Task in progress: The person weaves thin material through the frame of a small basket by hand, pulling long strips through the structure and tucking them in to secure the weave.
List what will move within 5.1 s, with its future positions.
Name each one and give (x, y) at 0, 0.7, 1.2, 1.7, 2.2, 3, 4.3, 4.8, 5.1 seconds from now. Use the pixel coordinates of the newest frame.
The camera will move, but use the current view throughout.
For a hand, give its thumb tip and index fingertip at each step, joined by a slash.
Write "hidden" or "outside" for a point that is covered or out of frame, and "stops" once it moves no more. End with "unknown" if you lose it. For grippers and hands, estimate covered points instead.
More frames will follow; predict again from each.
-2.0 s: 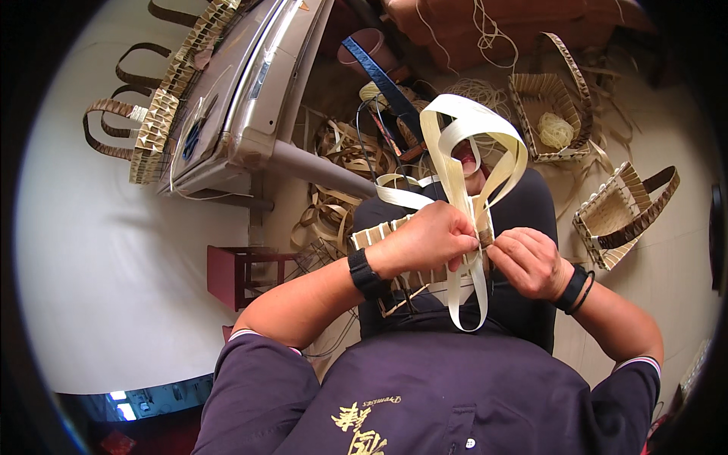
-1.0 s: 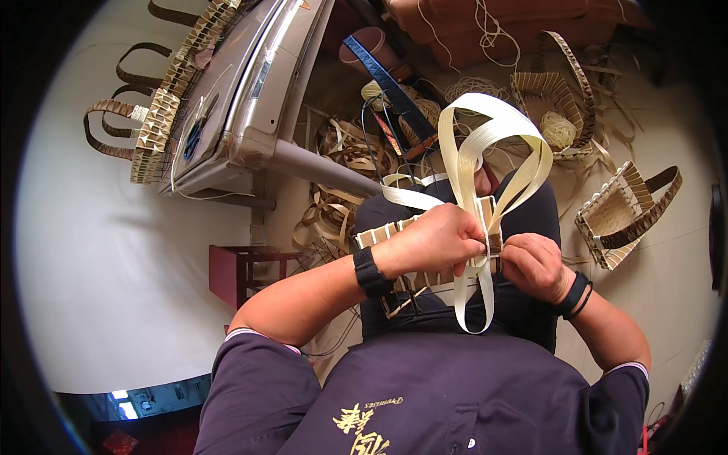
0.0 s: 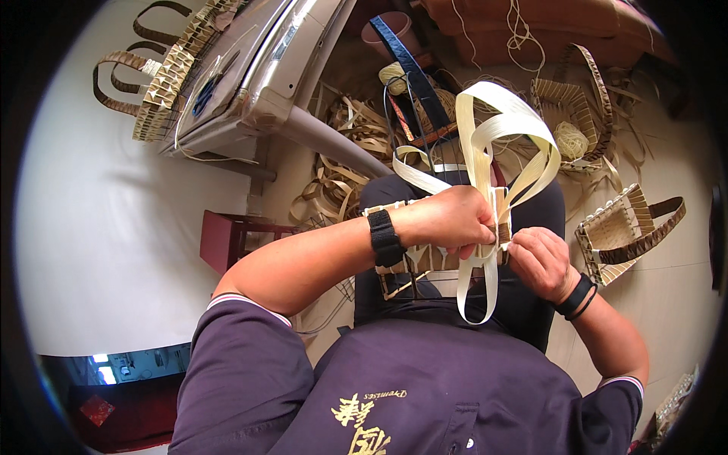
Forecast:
partly woven wire-frame basket: (432, 259) (436, 257) (439, 267) (435, 252) (439, 238) (442, 237) (434, 239) (414, 222) (414, 223)
long cream weaving strip: (480, 171) (477, 166) (495, 178) (521, 210) (515, 198) (529, 185) (518, 180) (522, 188) (511, 193)
left hand: (496, 251)/(487, 262) (496, 244)/(490, 257) (506, 246)/(506, 249) (526, 200)/(528, 183) (509, 194)/(515, 188) (512, 166)/(506, 160) (507, 156)/(506, 145) (488, 269)/(488, 260) (495, 263)/(492, 255)
right hand: (523, 260)/(522, 249) (519, 272)/(511, 251) (544, 322)/(538, 313) (537, 325)/(531, 317) (539, 234)/(536, 206) (515, 201)/(527, 212) (551, 205)/(567, 181) (525, 293)/(514, 282) (541, 327)/(530, 321)

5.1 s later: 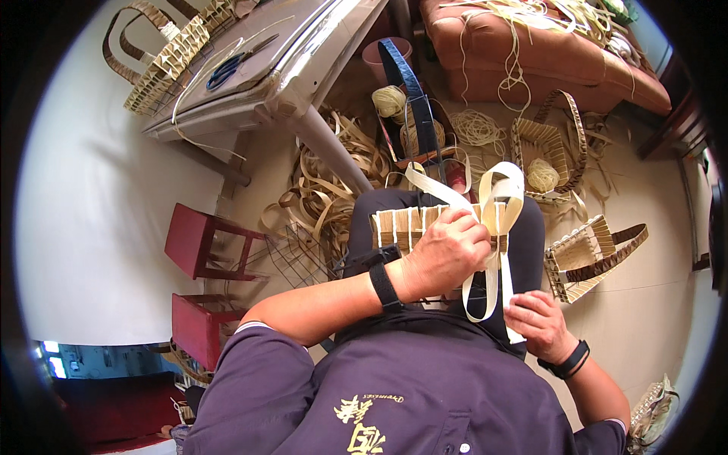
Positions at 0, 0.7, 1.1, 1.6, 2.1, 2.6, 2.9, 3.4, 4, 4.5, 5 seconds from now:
partly woven wire-frame basket: (414, 232) (446, 244) (439, 226) (440, 241) (440, 241) (440, 241) (438, 236) (444, 242) stops
long cream weaving strip: (506, 212) (503, 217) (500, 220) (501, 212) (502, 260) (525, 296) (496, 286) (491, 276) (573, 302) (576, 286) (559, 358)
left hand: (490, 271)/(489, 264) (440, 187)/(435, 175) (473, 295)/(489, 281) (500, 340)/(498, 335) (480, 313)/(483, 306) (501, 368)/(505, 361) (489, 334)/(510, 302) (502, 386)/(518, 368) (508, 388)/(512, 382) (517, 370)/(515, 360) (487, 352)/(505, 342)
right hand: (527, 332)/(517, 326) (486, 330)/(488, 303) (502, 348)/(490, 347) (505, 323)/(499, 306) (503, 347)/(481, 340) (506, 336)/(494, 318) (550, 367)/(527, 376) (511, 334)/(499, 329) (513, 342)/(499, 326) (520, 332)/(509, 317) (646, 336)/(646, 352)

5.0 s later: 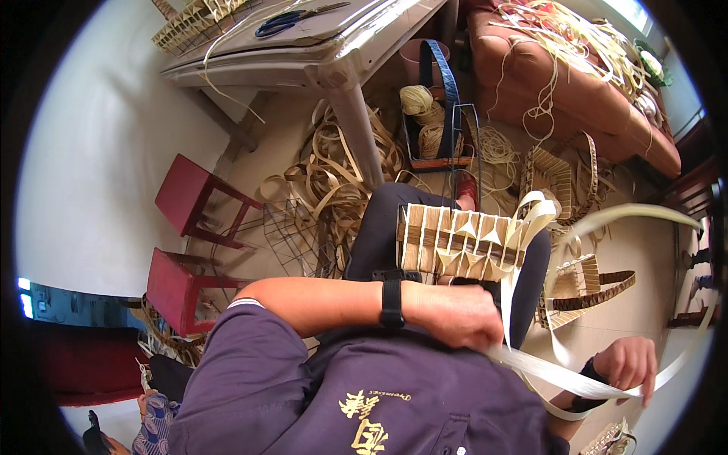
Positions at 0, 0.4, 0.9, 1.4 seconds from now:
long cream weaving strip: (552, 371) (511, 288) (522, 226) (511, 225)
left hand: (486, 357)/(503, 349) (516, 218)/(505, 212) (536, 184)/(529, 181) (507, 236)/(503, 228)
right hand: (630, 362)/(628, 376) (541, 364)/(538, 359) (555, 291)/(554, 274) (528, 238)/(529, 236)

